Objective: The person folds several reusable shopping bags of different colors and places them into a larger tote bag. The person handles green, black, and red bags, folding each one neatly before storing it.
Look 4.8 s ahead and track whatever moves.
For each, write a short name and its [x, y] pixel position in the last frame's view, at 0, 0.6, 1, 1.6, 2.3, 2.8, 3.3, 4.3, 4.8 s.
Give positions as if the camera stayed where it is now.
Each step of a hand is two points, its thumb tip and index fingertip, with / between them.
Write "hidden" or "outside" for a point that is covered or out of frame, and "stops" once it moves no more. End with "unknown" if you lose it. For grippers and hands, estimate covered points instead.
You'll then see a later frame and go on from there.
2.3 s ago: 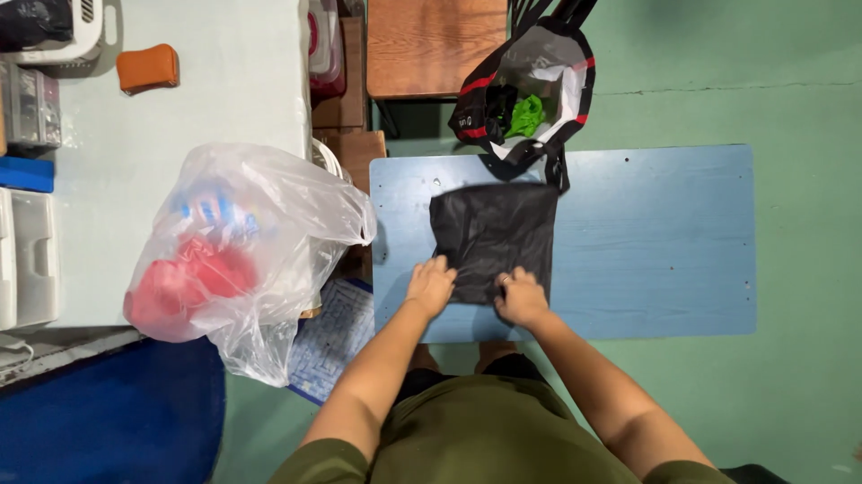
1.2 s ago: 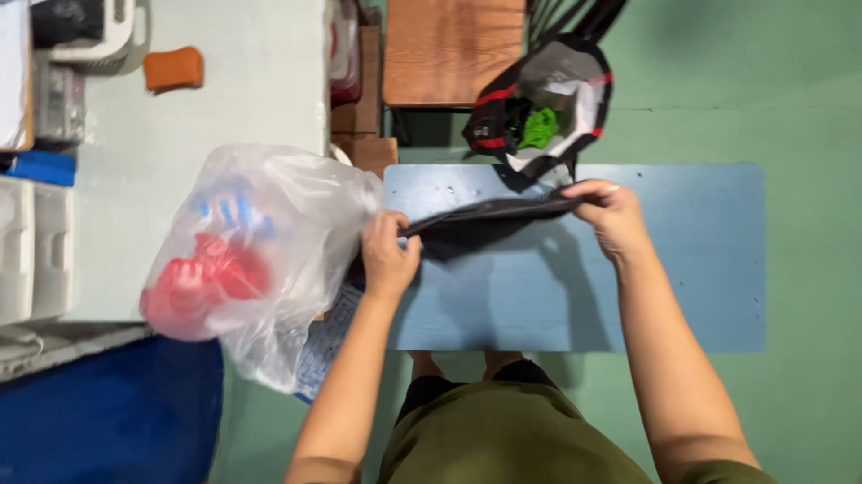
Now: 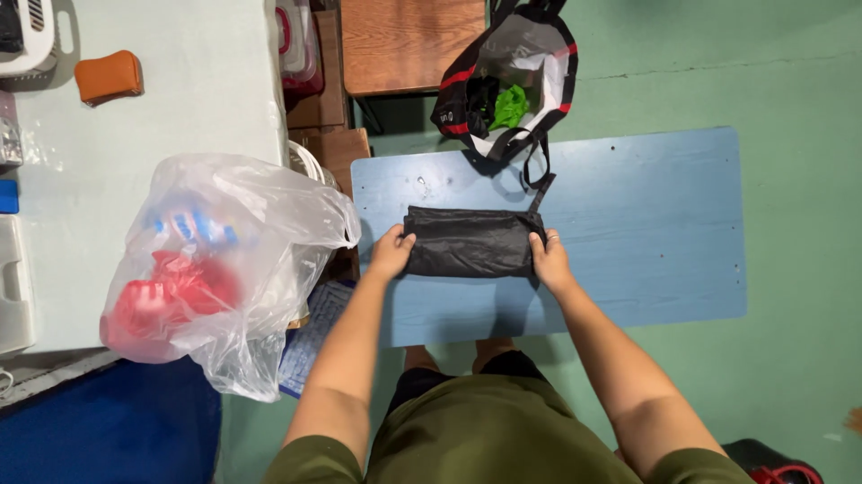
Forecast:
black reusable bag with white print: [471, 243] [476, 248] [511, 245] [516, 276] [491, 93] [479, 107] [495, 78] stops
red Prego Jeans bag: [168, 302] [168, 302] [168, 302] [168, 302] [168, 302] [168, 302] [168, 302] [203, 228] [231, 220]
large translucent plastic bag: [226, 266] [226, 266] [226, 266] [226, 266] [226, 266] [226, 266] [226, 266] [238, 189] [200, 209]
left hand: [417, 238]/[415, 236] [433, 249]/[417, 239] [530, 284]/[518, 256] [503, 258]/[505, 254] [472, 121]/[446, 97] [472, 125]/[439, 102] [416, 156]/[412, 142] [140, 312]/[80, 270] [135, 321]/[67, 269]
right hand: [531, 233]/[535, 233] [462, 274]/[465, 252] [558, 219]/[511, 228] [539, 265]/[553, 248] [501, 90]/[503, 85] [505, 96]/[507, 84] [455, 100]/[452, 92] [211, 221]/[189, 205] [266, 214]/[251, 195]

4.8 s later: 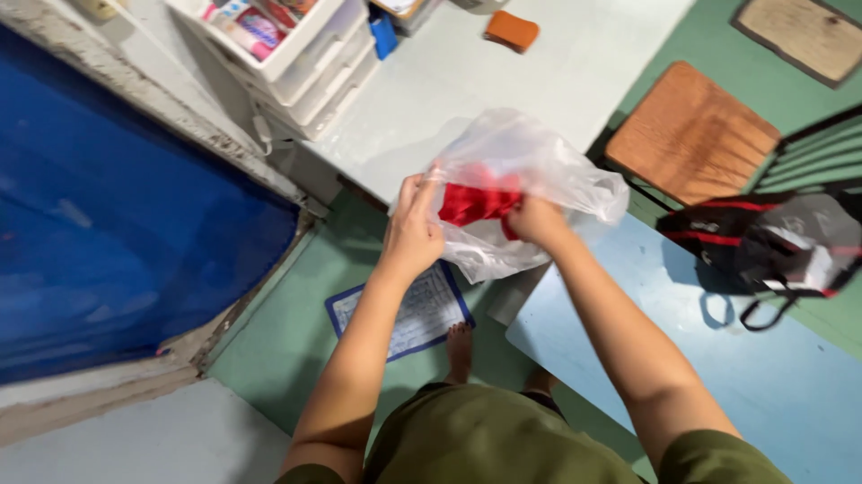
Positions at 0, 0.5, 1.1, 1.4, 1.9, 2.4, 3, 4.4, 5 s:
red Prego Jeans bag: [481, 202] [711, 256] [775, 303] [749, 329] [796, 356] [776, 357] [748, 379] [769, 329] [752, 391]
large translucent plastic bag: [519, 188] [491, 218] stops
left hand: [425, 225]/[443, 162] [710, 293]/[685, 209] [815, 274]/[799, 278] [845, 270]/[838, 271] [742, 344]/[751, 319] [660, 330]/[647, 318] [794, 314]/[789, 318] [810, 213]/[796, 229] [711, 376]/[728, 364]
right hand: [510, 218]/[508, 197] [724, 292]/[712, 250] outside [816, 372]/[857, 343] outside outside outside outside outside

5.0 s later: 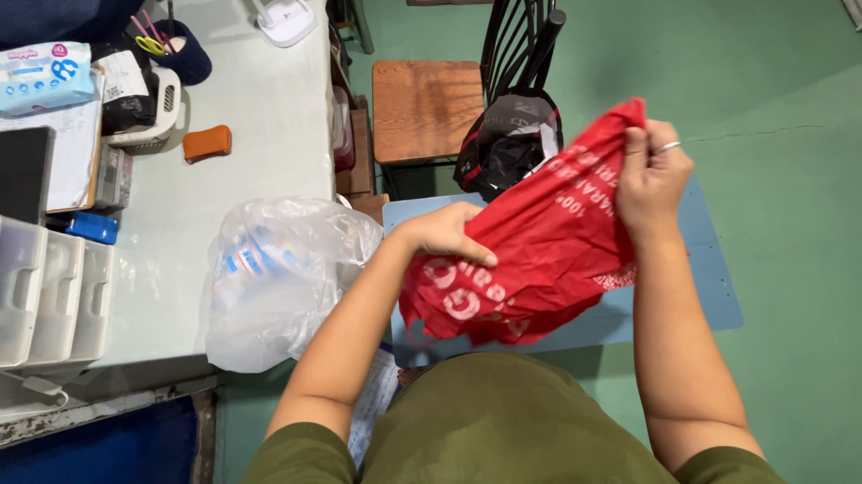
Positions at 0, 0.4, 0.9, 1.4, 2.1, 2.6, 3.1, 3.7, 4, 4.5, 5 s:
red Prego Jeans bag: [532, 249] [535, 246] [501, 202] [485, 281] [477, 269] [475, 268] [482, 278] [478, 257] [477, 262] [490, 263] [505, 257]
left hand: [492, 264]/[505, 243] [432, 253]/[437, 241] [428, 262]/[435, 257] [461, 306]/[463, 282] [442, 278]/[444, 232] [444, 312]/[438, 289] [424, 286]/[419, 290] [485, 275]/[475, 247] [476, 279]/[463, 253] [470, 293]/[464, 264] [420, 269]/[418, 240]
right hand: [625, 129]/[621, 131] [651, 168]/[652, 160] [617, 259]/[614, 257] [527, 303]/[521, 289] [536, 252]/[520, 219] [575, 285]/[556, 268] [571, 286]/[566, 285] [587, 230]/[563, 237] [560, 247]/[557, 247] [466, 286]/[458, 267] [577, 265]/[603, 252]

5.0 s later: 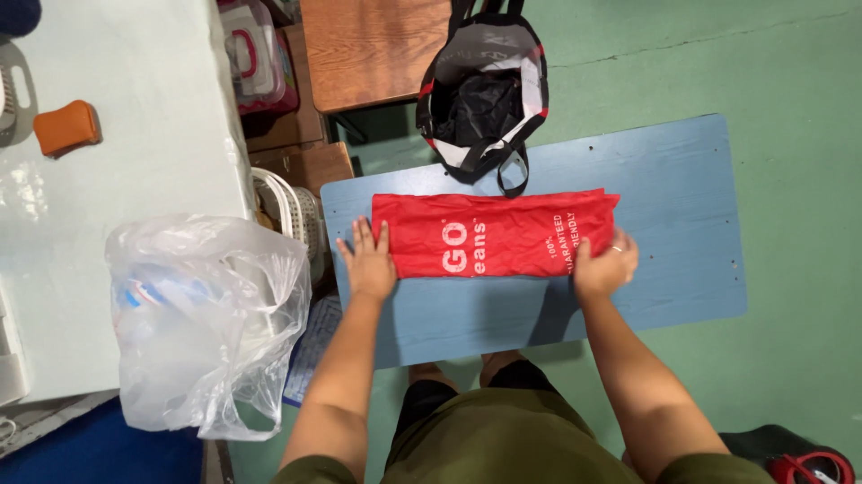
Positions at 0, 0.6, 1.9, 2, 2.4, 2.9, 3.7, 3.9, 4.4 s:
red Prego Jeans bag: [492, 235] [479, 255] [435, 219] [427, 218] [429, 230] [420, 230] [412, 278] [414, 288] [449, 279]
left hand: [391, 258]/[385, 222] [448, 272]/[444, 262] [473, 318]/[467, 276] [471, 317]/[458, 286] [445, 277]/[447, 284] [448, 275]/[456, 277] [395, 255]/[435, 255] [423, 261]/[437, 263] [454, 259]/[456, 238]
right hand: [577, 238]/[609, 223] [540, 285]/[534, 265] [491, 287]/[481, 285] [493, 274]/[472, 278] [471, 284]/[469, 291] [467, 300]/[442, 278] [460, 315]/[433, 286] [451, 312]/[429, 301] [466, 258]/[477, 239]

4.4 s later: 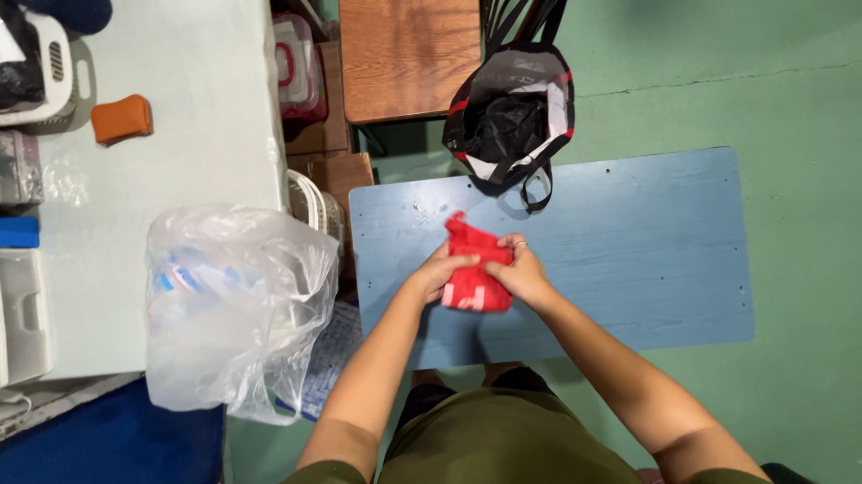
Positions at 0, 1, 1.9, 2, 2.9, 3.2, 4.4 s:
red Prego Jeans bag: [477, 272] [469, 151] [464, 109] stops
large translucent plastic bag: [238, 309] [238, 309] [238, 309] [238, 309] [209, 238] [221, 241] [236, 233]
left hand: [475, 257]/[477, 239] [462, 159]/[461, 177] [432, 217]/[428, 225] [419, 232]/[416, 238] [119, 333]/[73, 297] [115, 326]/[48, 293] [206, 243]/[138, 195]
right hand: [486, 259]/[497, 242] [460, 154]/[471, 129] [451, 177]/[449, 173] [422, 182]/[419, 179] [215, 219]/[210, 197] [238, 212]/[222, 187] [253, 149]/[265, 148]

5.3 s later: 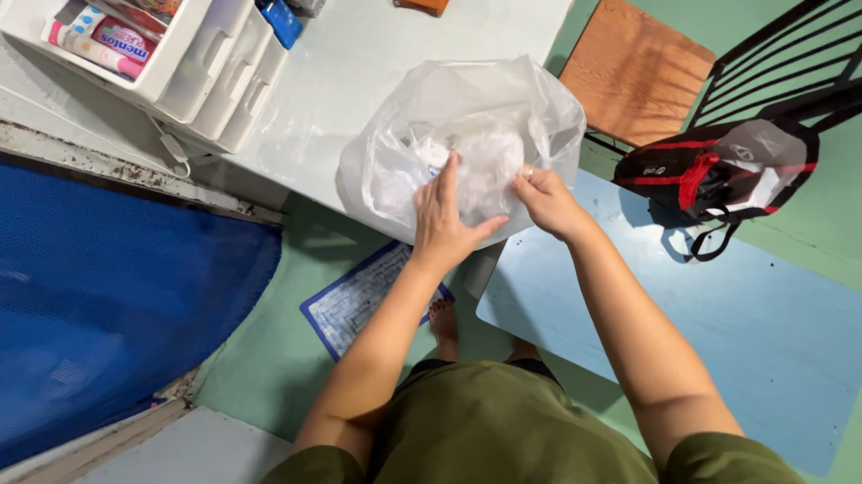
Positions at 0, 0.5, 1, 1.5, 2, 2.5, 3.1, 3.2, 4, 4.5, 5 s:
large translucent plastic bag: [461, 148] [495, 182] [495, 182] [495, 182] [495, 182] [495, 182] [495, 182] [495, 182] [495, 182] [495, 182] hidden
small clear plastic bag: [485, 168] [574, 204] [640, 242] [638, 251] [657, 273] [678, 257] [663, 262] [647, 266] [671, 372] outside outside
left hand: [500, 217]/[454, 159] [506, 179]/[522, 153] [597, 177]/[615, 183] [622, 195]/[620, 211] [579, 185]/[608, 205] [606, 271]/[660, 189] [559, 231]/[579, 241] [547, 221]/[575, 228] [658, 322]/[660, 307] outside outside
right hand: [513, 181]/[499, 186] [669, 207]/[657, 218] [728, 268]/[758, 239] [707, 254]/[698, 249] [799, 299]/[753, 263] [786, 297]/[751, 287] [795, 270]/[769, 258] [764, 272]/[734, 249] [663, 417]/[714, 414] outside outside

